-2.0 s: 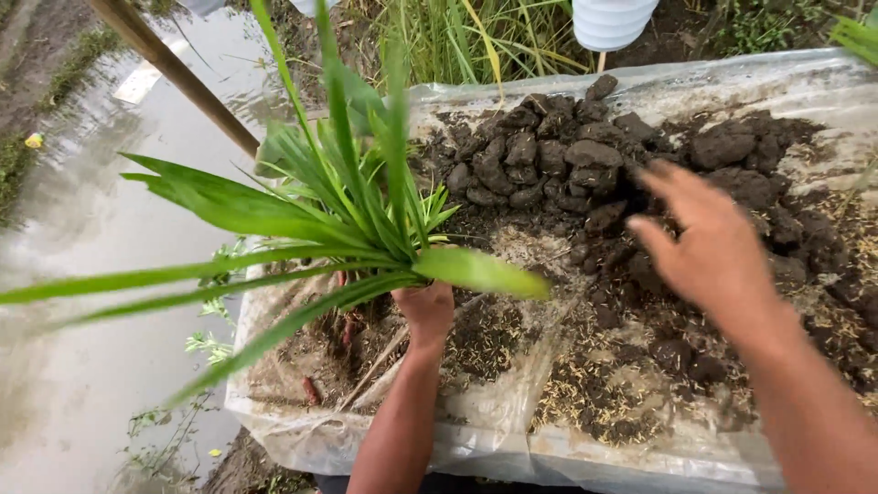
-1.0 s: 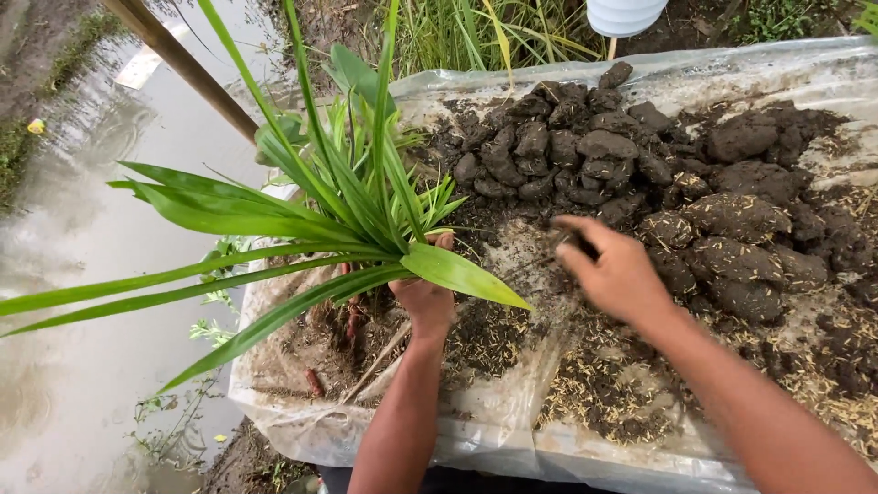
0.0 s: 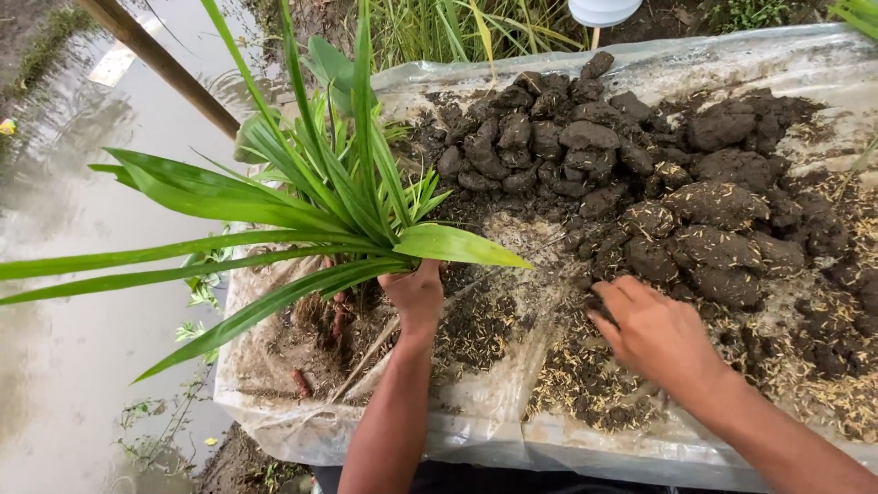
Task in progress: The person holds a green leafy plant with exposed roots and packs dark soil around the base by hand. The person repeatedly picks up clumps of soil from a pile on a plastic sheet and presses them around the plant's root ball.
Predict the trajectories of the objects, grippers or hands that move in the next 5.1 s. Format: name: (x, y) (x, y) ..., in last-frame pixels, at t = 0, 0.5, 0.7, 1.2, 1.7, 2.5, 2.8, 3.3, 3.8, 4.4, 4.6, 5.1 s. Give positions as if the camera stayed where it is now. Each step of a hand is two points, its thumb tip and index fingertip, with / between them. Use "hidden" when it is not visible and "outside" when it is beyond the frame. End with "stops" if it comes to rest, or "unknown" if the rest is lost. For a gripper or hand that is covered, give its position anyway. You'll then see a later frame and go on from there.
left hand: (431, 246)/(425, 237) (430, 240)/(416, 226) (430, 241)/(415, 228) (437, 240)/(435, 248) (433, 242)/(436, 256) (430, 233)/(424, 226) (429, 236)/(420, 228) (433, 235)/(429, 231) (434, 232)/(436, 235) (433, 231)/(434, 234) (436, 231)/(437, 237) (439, 235)/(438, 240)
right hand: (592, 312)/(593, 280) (574, 250)/(572, 225) (542, 201)/(541, 174) (616, 267)/(602, 239) (613, 228)/(623, 223) (513, 203)/(513, 192) (493, 199)/(511, 174) (583, 251)/(583, 229) (516, 258)/(547, 300) (585, 279)/(579, 245) (579, 292)/(574, 263) (743, 191)/(759, 163)

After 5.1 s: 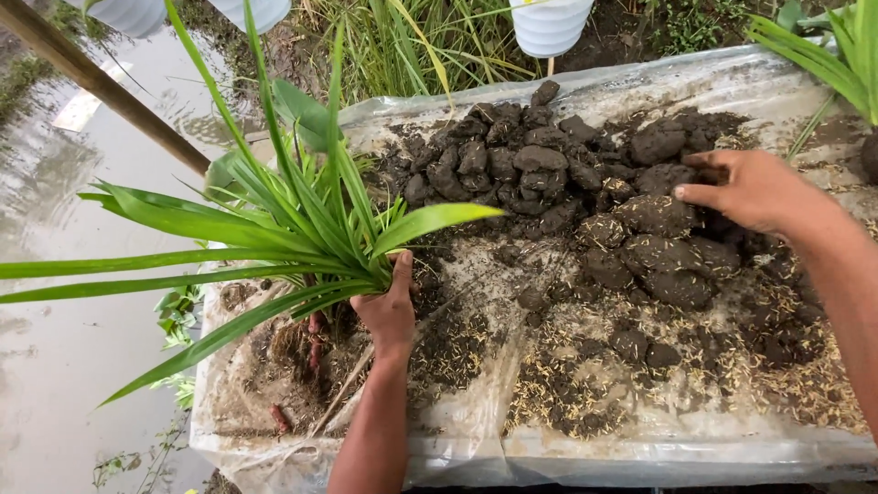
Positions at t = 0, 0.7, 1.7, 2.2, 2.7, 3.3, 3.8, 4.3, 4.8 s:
green long-leaved plant: (316, 228) (314, 229) (305, 233) (308, 230) (315, 232) (392, 221) (385, 218) (402, 221) (421, 219)
dark rough soil clump: hidden hidden hidden hidden (507, 262) (480, 283) (495, 275) (519, 245) (501, 286)
left hand: (407, 258)/(406, 263) (405, 256)/(405, 263) (396, 255)/(395, 259) (398, 257)/(398, 257) (423, 266)/(415, 260) (493, 297)/(466, 258) (476, 289)/(458, 274) (504, 295)/(472, 264) (502, 299)/(480, 264)
right hand: (680, 198)/(692, 172) (671, 166)/(686, 167) (551, 293)/(539, 249) (548, 292)/(551, 240) (515, 290)/(516, 240) (476, 307)/(480, 261) (501, 308)/(500, 286) (509, 266)/(518, 228) (504, 309)/(488, 271)

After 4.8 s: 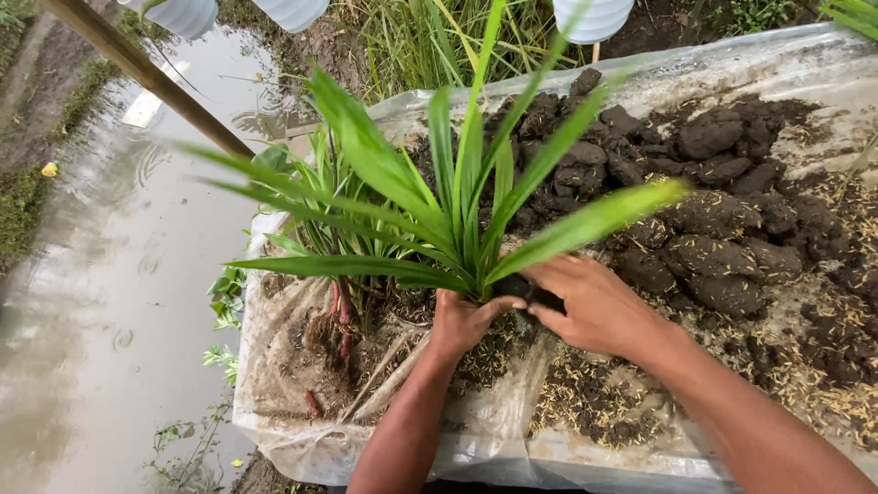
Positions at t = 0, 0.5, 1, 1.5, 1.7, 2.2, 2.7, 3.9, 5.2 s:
green long-leaved plant: (450, 217) (402, 219) (388, 206) (391, 210) (389, 207) (446, 212) (473, 207) (463, 208) (390, 203)
dark rough soil clump: (528, 288) (567, 233) (533, 255) (505, 301) stops
dark rounded soil lump: hidden hidden hidden (556, 252) (552, 261) (522, 270) (534, 270) (575, 279) (584, 274)
left hand: (531, 300)/(509, 264) (481, 275)/(473, 256) (467, 260)/(449, 242) (467, 257)/(457, 255) (466, 256)/(458, 269) (520, 293)/(491, 293) (523, 304)/(506, 289) (512, 290)/(499, 304) (455, 255)/(444, 249)
right hand: (532, 311)/(517, 271) (571, 246)/(588, 208) (551, 271)/(541, 243) (557, 280)/(562, 229) (558, 290)/(559, 245) (519, 309)/(511, 269) (516, 298)/(528, 250) (569, 265)/(563, 240) (575, 229)/(580, 295)

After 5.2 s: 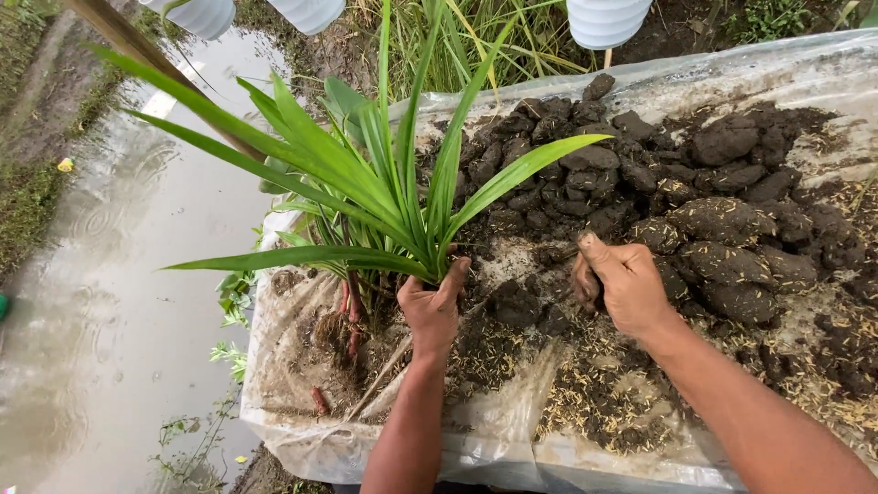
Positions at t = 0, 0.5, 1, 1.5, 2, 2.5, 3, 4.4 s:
dark rounded soil lump: (593, 279) (575, 283) (585, 288) (587, 286) (581, 279) (590, 286) (588, 276) (564, 290)
left hand: (464, 257)/(453, 250) (463, 260)/(452, 249) (463, 258)/(452, 248) (463, 259)/(450, 246) (462, 256)/(450, 246) (466, 259)/(452, 251) (464, 256)/(451, 250) (475, 268)/(468, 263)
right hand: (585, 233)/(588, 299) (575, 244)/(556, 272) (577, 237)/(564, 265) (569, 243)/(581, 302) (563, 261)/(558, 249) (583, 238)/(588, 294) (559, 271)/(567, 261) (553, 269)/(548, 274)

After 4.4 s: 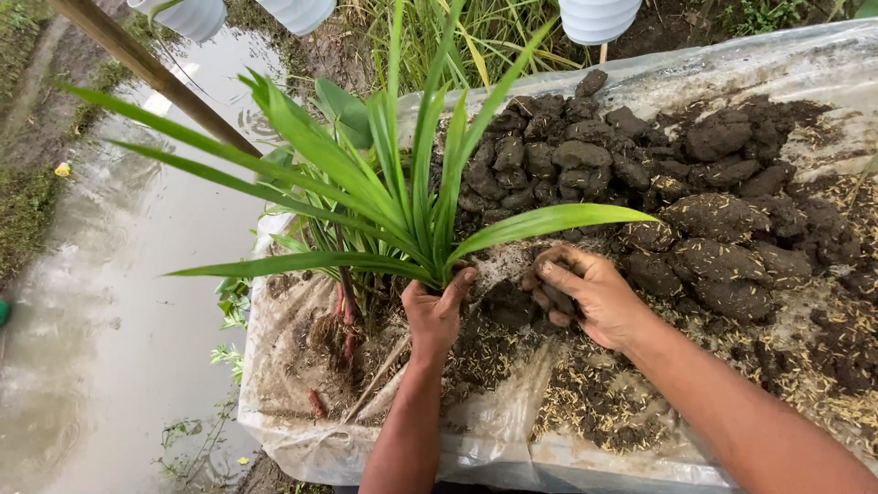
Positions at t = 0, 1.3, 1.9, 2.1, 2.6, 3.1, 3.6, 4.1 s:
green long-leaved plant: (409, 209) (392, 210) stops
dark rounded soil lump: (558, 288) (562, 277) (554, 273) (568, 271) (568, 273) (576, 286) (581, 287) (555, 284)
right hand: (547, 267)/(542, 273) (558, 286)/(539, 267) (559, 269)/(546, 242) (563, 247)/(545, 243) (581, 227)/(544, 242) (572, 240)/(553, 274) (578, 229)/(582, 293) (548, 281)/(539, 261)

